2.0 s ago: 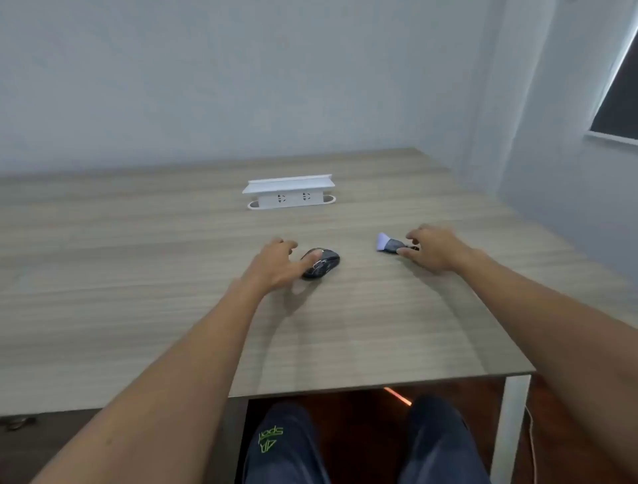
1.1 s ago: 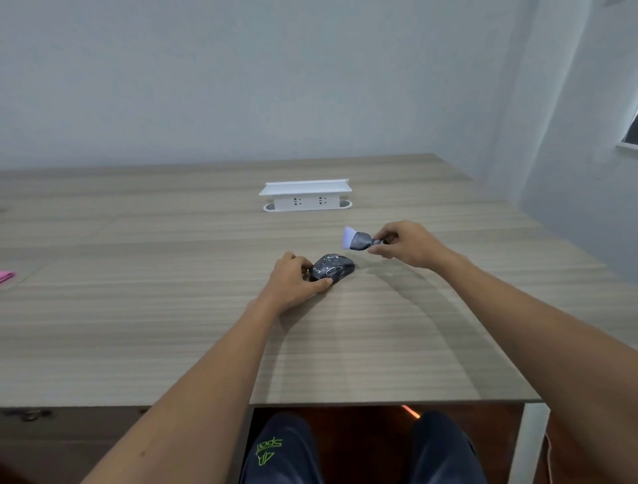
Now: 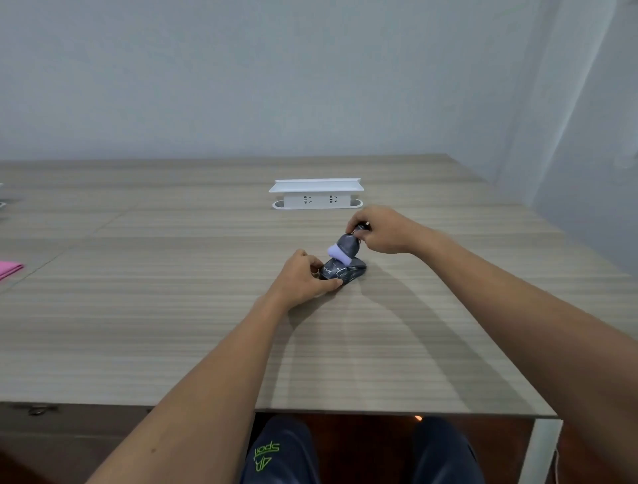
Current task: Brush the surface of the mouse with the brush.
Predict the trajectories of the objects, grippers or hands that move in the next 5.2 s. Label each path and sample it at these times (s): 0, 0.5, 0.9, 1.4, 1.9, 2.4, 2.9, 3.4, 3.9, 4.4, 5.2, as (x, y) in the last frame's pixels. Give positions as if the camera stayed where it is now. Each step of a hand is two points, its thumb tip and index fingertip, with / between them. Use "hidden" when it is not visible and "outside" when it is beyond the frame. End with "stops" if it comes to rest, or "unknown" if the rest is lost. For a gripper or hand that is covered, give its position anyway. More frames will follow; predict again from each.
small black brush with lavender bristles: (348, 245) (349, 245) (357, 245) (356, 245) (355, 244) (356, 246) (353, 246) (350, 249) (359, 249) (368, 249) (367, 247)
right hand: (362, 231)/(351, 235) (363, 229)/(352, 233) (371, 230)/(359, 231) (369, 230)/(357, 233) (361, 229)/(362, 233) (362, 231)/(367, 238) (362, 232)/(363, 239) (359, 236)/(360, 241) (366, 236)/(367, 241) (375, 235)/(376, 240) (376, 233)/(377, 239)

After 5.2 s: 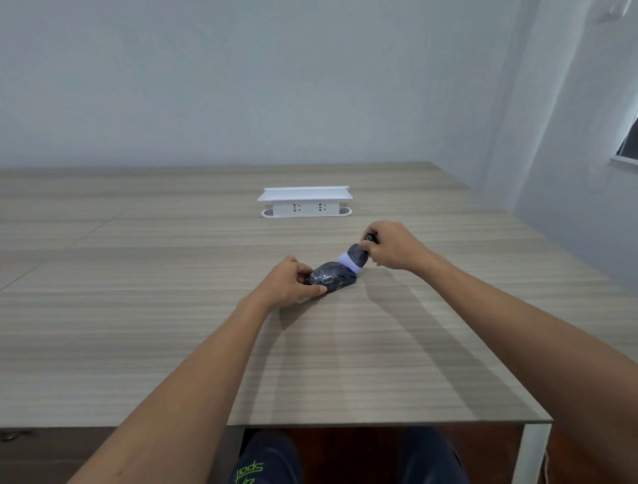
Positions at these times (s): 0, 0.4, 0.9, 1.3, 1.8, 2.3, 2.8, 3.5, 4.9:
small black brush with lavender bristles: (357, 254) (356, 256) (348, 255) (343, 254) (352, 255) (343, 255) (345, 255) (344, 257) (356, 262)
right hand: (365, 241)/(366, 247) (365, 242)/(366, 249) (358, 242)/(359, 248) (353, 240)/(353, 246) (358, 241)/(358, 245) (352, 241)/(351, 246) (352, 241)/(351, 245) (351, 243)/(351, 246) (362, 248)/(361, 251)

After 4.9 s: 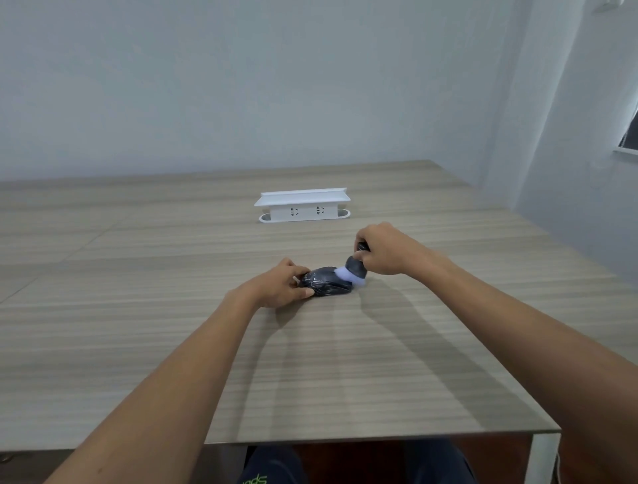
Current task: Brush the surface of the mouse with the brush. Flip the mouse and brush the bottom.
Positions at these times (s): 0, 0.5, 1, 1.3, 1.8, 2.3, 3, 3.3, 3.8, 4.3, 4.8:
black computer mouse: (325, 281) (324, 281) (325, 281) (327, 283) (316, 286) (317, 287) (313, 285) (307, 288) stops
small black brush with lavender bristles: (355, 266) (357, 263) (360, 262) (353, 261) (348, 274) (351, 265) (344, 257) (330, 269) (332, 275) (341, 282) (333, 290)
left hand: (312, 290)/(314, 278) (312, 290)/(313, 278) (311, 290)/(314, 279) (310, 289)/(316, 270) (289, 275)/(285, 261) (336, 275)/(306, 290) (318, 292)/(301, 296) (313, 294)/(303, 293) (311, 291)/(310, 287) (307, 283)/(309, 282) (306, 283)/(308, 266)
right hand: (361, 252)/(360, 255) (364, 251)/(363, 255) (370, 249)/(369, 253) (363, 248)/(361, 253) (355, 256)/(355, 263) (365, 252)/(364, 260) (354, 243)/(353, 249) (341, 265)/(345, 262) (347, 274)/(351, 270) (352, 286)/(352, 297) (343, 296)/(342, 306)

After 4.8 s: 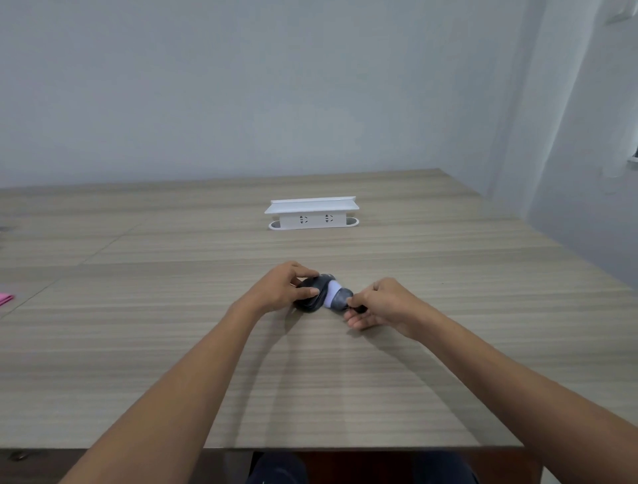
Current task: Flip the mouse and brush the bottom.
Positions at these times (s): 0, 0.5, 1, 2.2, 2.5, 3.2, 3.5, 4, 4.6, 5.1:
small black brush with lavender bristles: (342, 298) (327, 310) (336, 291) (341, 288) (331, 307) (351, 284) (349, 272) (326, 272) (343, 273) (338, 274)
left hand: (315, 291)/(317, 274) (313, 287)/(317, 276) (313, 288)/(316, 276) (311, 287)/(317, 275) (311, 287)/(317, 275) (312, 288)/(316, 276) (323, 291)/(306, 269) (322, 305)/(316, 300) (317, 308)/(318, 298) (316, 309)/(321, 295)
right hand: (351, 305)/(350, 314) (337, 315)/(336, 322) (347, 297)/(345, 303) (352, 293)/(350, 299) (342, 313)/(342, 315) (361, 288)/(359, 294) (359, 270)/(361, 275) (329, 252)/(340, 263) (344, 255)/(359, 265) (339, 257)/(351, 267)

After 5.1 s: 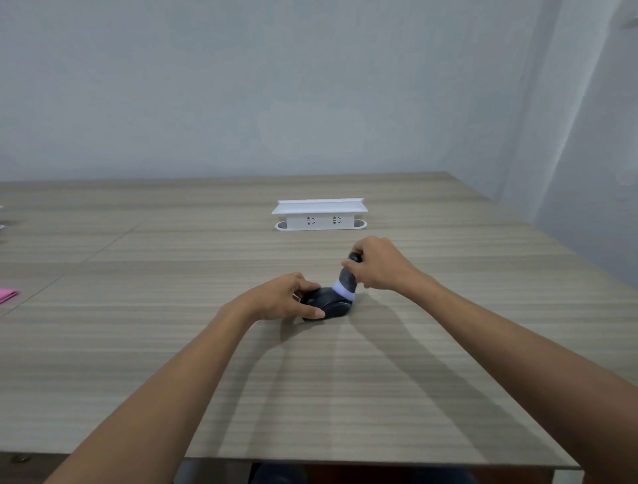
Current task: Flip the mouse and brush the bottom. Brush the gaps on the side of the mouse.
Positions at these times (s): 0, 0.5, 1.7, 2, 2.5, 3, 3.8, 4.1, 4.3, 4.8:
black computer mouse: (327, 303) (329, 305) (332, 307) (334, 305) (334, 303) (330, 300) (315, 301) (316, 303) (313, 302) (309, 303)
small black brush with lavender bristles: (348, 278) (339, 280) (339, 288) (345, 281) (339, 280) (356, 281) (350, 278) (346, 284) (342, 290) (332, 304)
left hand: (326, 314)/(330, 300) (320, 313)/(334, 294) (331, 315)/(334, 300) (334, 315)/(332, 298) (334, 313)/(336, 297) (318, 306)/(329, 282) (327, 289)/(320, 284) (322, 289)/(323, 284) (316, 288)/(322, 284) (313, 285)/(319, 283)
right hand: (350, 261)/(362, 271) (347, 261)/(351, 276) (339, 271)/(346, 281) (341, 266)/(346, 274) (337, 263)/(345, 274) (358, 263)/(366, 273) (359, 262)/(362, 268) (361, 287)/(364, 285) (354, 295)/(358, 303) (346, 307)/(352, 318)

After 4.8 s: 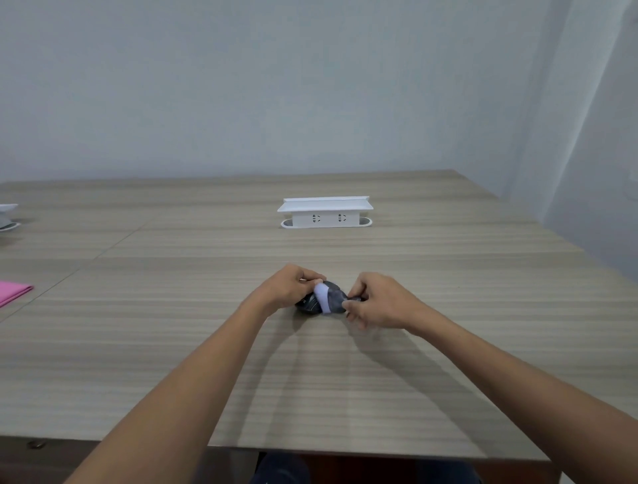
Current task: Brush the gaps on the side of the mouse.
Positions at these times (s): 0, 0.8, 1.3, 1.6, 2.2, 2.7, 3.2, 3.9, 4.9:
small black brush with lavender bristles: (336, 300) (329, 314) (334, 313) (357, 287) (346, 296) (344, 292) (341, 278) (342, 283) (345, 295)
left hand: (318, 281)/(324, 280) (320, 283)/(324, 281) (321, 283)/(325, 281) (321, 283)/(326, 281) (320, 282)/(325, 280) (317, 283)/(323, 281) (315, 304)/(315, 284) (303, 300)/(315, 277) (298, 304)/(314, 278)
right hand: (350, 303)/(356, 314) (343, 319)/(339, 324) (349, 314)/(341, 318) (371, 295)/(358, 296) (360, 300)/(360, 298) (353, 287)/(355, 289) (347, 270)/(353, 273) (347, 273)/(349, 277) (359, 292)/(362, 292)

